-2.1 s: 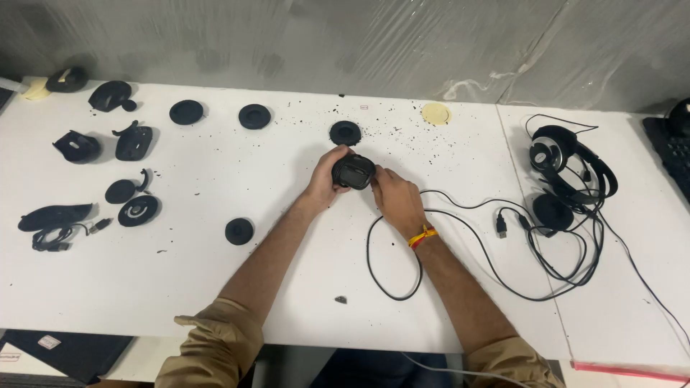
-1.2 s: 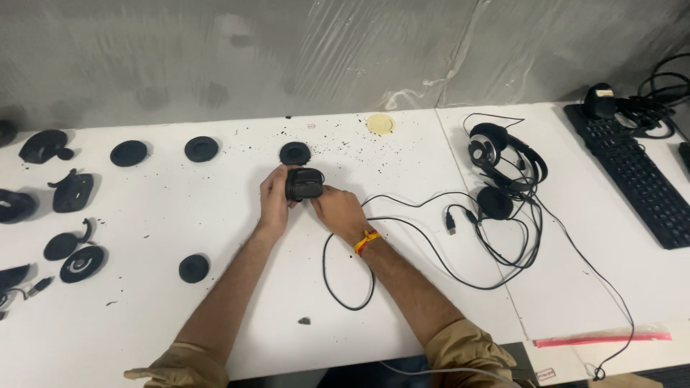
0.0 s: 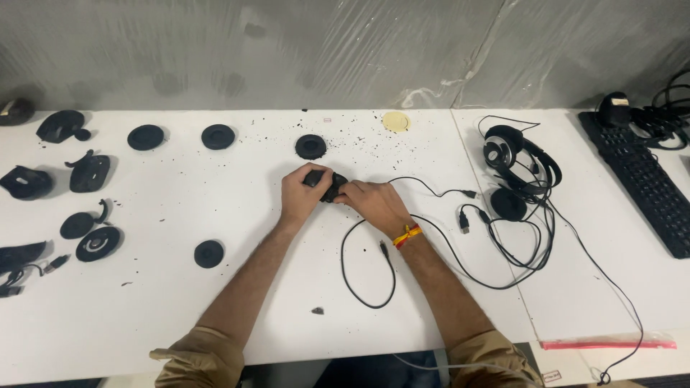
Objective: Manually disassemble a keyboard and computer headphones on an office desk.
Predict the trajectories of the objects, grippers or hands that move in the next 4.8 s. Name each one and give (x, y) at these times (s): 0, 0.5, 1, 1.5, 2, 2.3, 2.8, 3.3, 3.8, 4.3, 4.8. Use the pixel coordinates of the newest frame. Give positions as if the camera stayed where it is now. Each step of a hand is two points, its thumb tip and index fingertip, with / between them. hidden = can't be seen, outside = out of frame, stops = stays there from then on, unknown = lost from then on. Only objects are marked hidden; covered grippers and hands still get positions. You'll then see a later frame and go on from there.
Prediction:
black wired mouse: (325, 184) (332, 205) (338, 180) (307, 159) (321, 174) (332, 190) (332, 191) (320, 170) (318, 170) (343, 185) (346, 180)
left hand: (330, 173)/(327, 171) (335, 187)/(337, 191) (320, 162)/(340, 166) (286, 151)/(295, 150) (327, 178)/(323, 160) (332, 181)/(336, 174) (318, 166)/(332, 165) (299, 157)/(318, 156) (299, 157)/(309, 157) (337, 172)/(344, 172) (336, 170)/(344, 166)
right hand: (337, 202)/(351, 195) (350, 189)/(357, 181) (349, 193)/(350, 190) (322, 200)/(329, 194) (329, 191)/(336, 186) (341, 184)/(349, 179) (352, 191)/(345, 176) (345, 193)/(339, 186) (326, 206)/(327, 197) (330, 200)/(346, 166) (342, 183)/(346, 164)

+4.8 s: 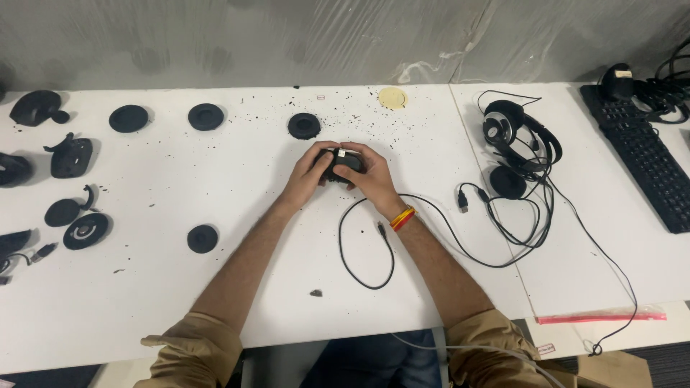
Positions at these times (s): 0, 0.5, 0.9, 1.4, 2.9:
black wired mouse: (341, 165) (339, 165) (339, 163) (354, 138) (339, 151)
left hand: (329, 154)/(338, 149) (333, 155)/(339, 152) (326, 152)/(333, 141) (299, 136)/(317, 129) (321, 151)/(330, 141)
right hand: (337, 168)/(340, 148) (336, 168)/(340, 150) (337, 166)/(340, 148) (353, 161)/(357, 142) (343, 159)/(338, 150)

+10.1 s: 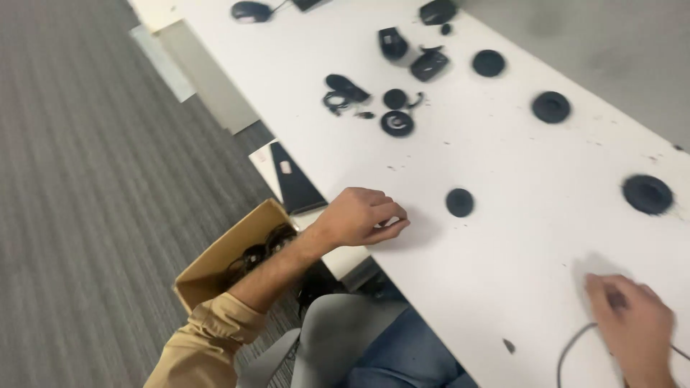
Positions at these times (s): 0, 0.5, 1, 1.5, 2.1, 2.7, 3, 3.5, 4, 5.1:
black wired keyboard: hidden outside outside outside outside outside outside (676, 273) (642, 241) (607, 274)
left hand: (405, 225)/(400, 222) (561, 259)/(562, 250) (546, 244)/(544, 235) (539, 244)/(538, 236) (535, 245)/(530, 238) (558, 244)/(557, 237) (650, 353)/(677, 341) (625, 278)/(651, 303) (600, 220)/(637, 261) (621, 231)/(663, 298)
right hand: (595, 285)/(600, 291) (558, 263)/(566, 265) (558, 253)/(565, 264) outside outside outside outside (625, 346)/(662, 347) (682, 258)/(650, 255) outside

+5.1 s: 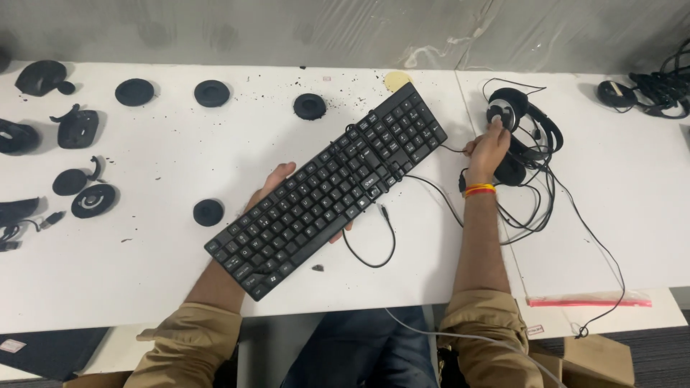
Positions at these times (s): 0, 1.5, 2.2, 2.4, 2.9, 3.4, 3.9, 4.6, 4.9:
black wired keyboard: (327, 191) (304, 139) (245, 111) (206, 112) (263, 114) (249, 107) (324, 144) (252, 116) (223, 115)
left hand: (298, 168)/(351, 184) (263, 123)/(278, 124) (221, 115)/(230, 109) (202, 116)/(206, 107) (240, 121)/(243, 110) (226, 120)/(233, 111) (268, 134)/(280, 130) (241, 126)/(242, 113) (227, 121)/(222, 109)
right hand: (499, 118)/(489, 130) (399, 126)/(390, 129) (595, 140)/(581, 151) (533, 134)/(534, 140) (355, 145)/(394, 112) (343, 160)/(348, 155) (380, 159)/(386, 154) (317, 188)/(323, 180) (313, 196)/(313, 187)

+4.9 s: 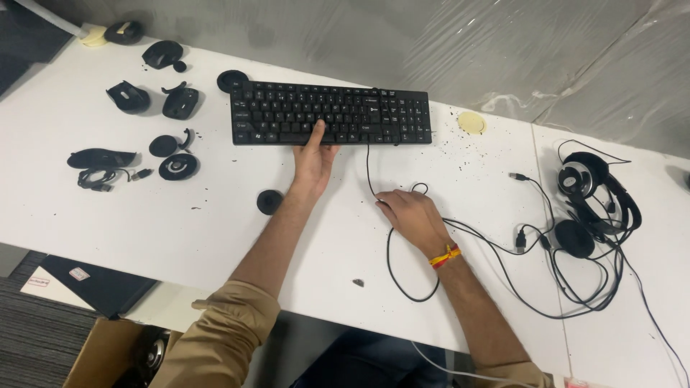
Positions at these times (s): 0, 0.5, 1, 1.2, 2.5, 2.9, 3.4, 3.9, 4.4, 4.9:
black wired keyboard: (331, 114) (346, 117) (366, 132) (367, 143) (396, 165) (412, 176) (405, 150) (393, 137) (370, 127) (358, 123)
left hand: (321, 122)/(319, 112) (335, 127)/(332, 118) (350, 134)/(353, 126) (348, 134)/(355, 128) (359, 141)/(373, 142) (380, 152)/(387, 144) (362, 138)/(372, 136) (359, 134)/(363, 130) (361, 139)/(351, 128) (363, 142)/(355, 126)
right hand: (381, 205)/(382, 197) (409, 184)/(414, 182) (428, 172)/(438, 169) (430, 173)/(442, 169) (462, 164)/(463, 162) (448, 163)/(447, 163) (443, 184)/(445, 167) (421, 179)/(423, 176) (403, 188)/(404, 181) (397, 189)/(402, 184)

